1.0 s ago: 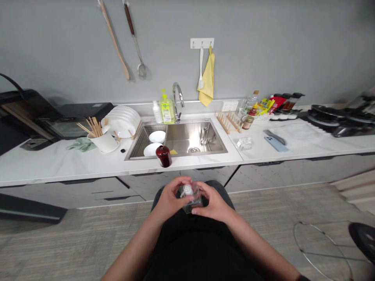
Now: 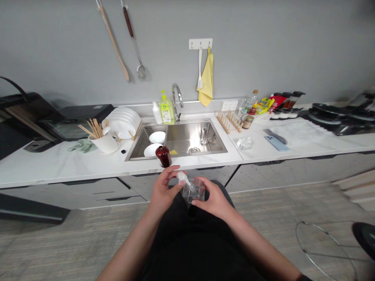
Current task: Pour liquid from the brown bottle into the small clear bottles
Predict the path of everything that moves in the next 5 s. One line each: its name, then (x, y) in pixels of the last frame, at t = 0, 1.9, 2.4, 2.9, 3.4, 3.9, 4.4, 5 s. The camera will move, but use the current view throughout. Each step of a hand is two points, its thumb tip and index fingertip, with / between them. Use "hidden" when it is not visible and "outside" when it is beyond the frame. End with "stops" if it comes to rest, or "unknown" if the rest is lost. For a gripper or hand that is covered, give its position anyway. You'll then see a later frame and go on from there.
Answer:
brown bottle: (164, 156) (164, 156) (164, 156) (164, 156) (163, 155) (168, 143) (175, 134) (176, 135)
small clear square bottle: (194, 192) (201, 177) (203, 172) (203, 171) (203, 172) (198, 149) (190, 138) (190, 139)
white pump cap with tube: (182, 179) hidden (118, 156) stops
right hand: (194, 202)/(194, 180) (200, 185)/(204, 170) (202, 178)/(206, 165) (201, 178)/(206, 165) (201, 180)/(206, 165) (196, 157)/(199, 144) (188, 141)/(191, 134) (188, 142)/(190, 135)

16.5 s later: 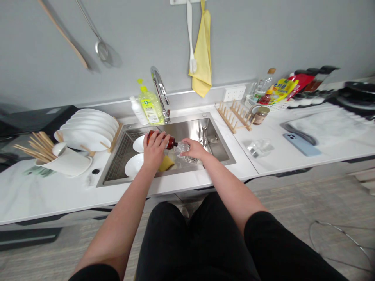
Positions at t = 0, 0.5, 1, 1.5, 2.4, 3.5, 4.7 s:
brown bottle: (167, 141) (168, 139) (169, 136) (170, 134) (172, 129) (172, 128) (144, 157)
left hand: (162, 146)/(170, 136) (163, 143)/(172, 134) (165, 140)/(174, 132) (167, 138)/(177, 130) (170, 136)/(183, 129) (172, 135)/(185, 130) (152, 161)/(144, 155)

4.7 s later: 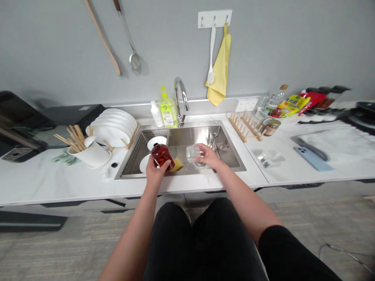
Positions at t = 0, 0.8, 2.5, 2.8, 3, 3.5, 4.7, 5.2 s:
brown bottle: (162, 156) (165, 164) (196, 215) (196, 220) (195, 220) (203, 228) (255, 195) (247, 172)
small clear square bottle: (194, 154) (208, 180) (206, 177) stops
white pump cap with tube: (107, 173) (107, 173) (102, 171) (123, 189) (148, 210) (150, 205) (207, 170) (205, 171)
left hand: (169, 160)/(162, 154) (171, 170)/(163, 160) (107, 176)/(97, 177) unknown
right hand: (193, 161)/(195, 148) (207, 190)/(209, 172) (189, 228)/(194, 201) (189, 233)/(193, 204) (189, 235)/(193, 204) (197, 242)/(200, 209) (245, 202)/(253, 181) (240, 175)/(248, 160)

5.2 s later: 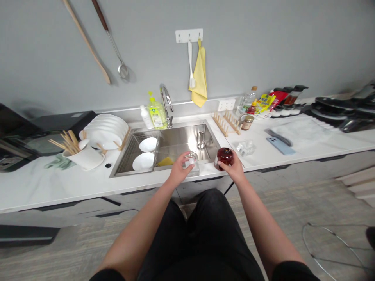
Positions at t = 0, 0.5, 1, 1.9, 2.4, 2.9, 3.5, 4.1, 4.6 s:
right hand: (217, 162)/(225, 149) (217, 167)/(226, 150) (196, 180)/(203, 162) (189, 176)/(194, 159) (189, 176)/(193, 159) (189, 176)/(193, 159) (189, 177)/(193, 159) (189, 177)/(194, 160) (189, 181)/(194, 164)

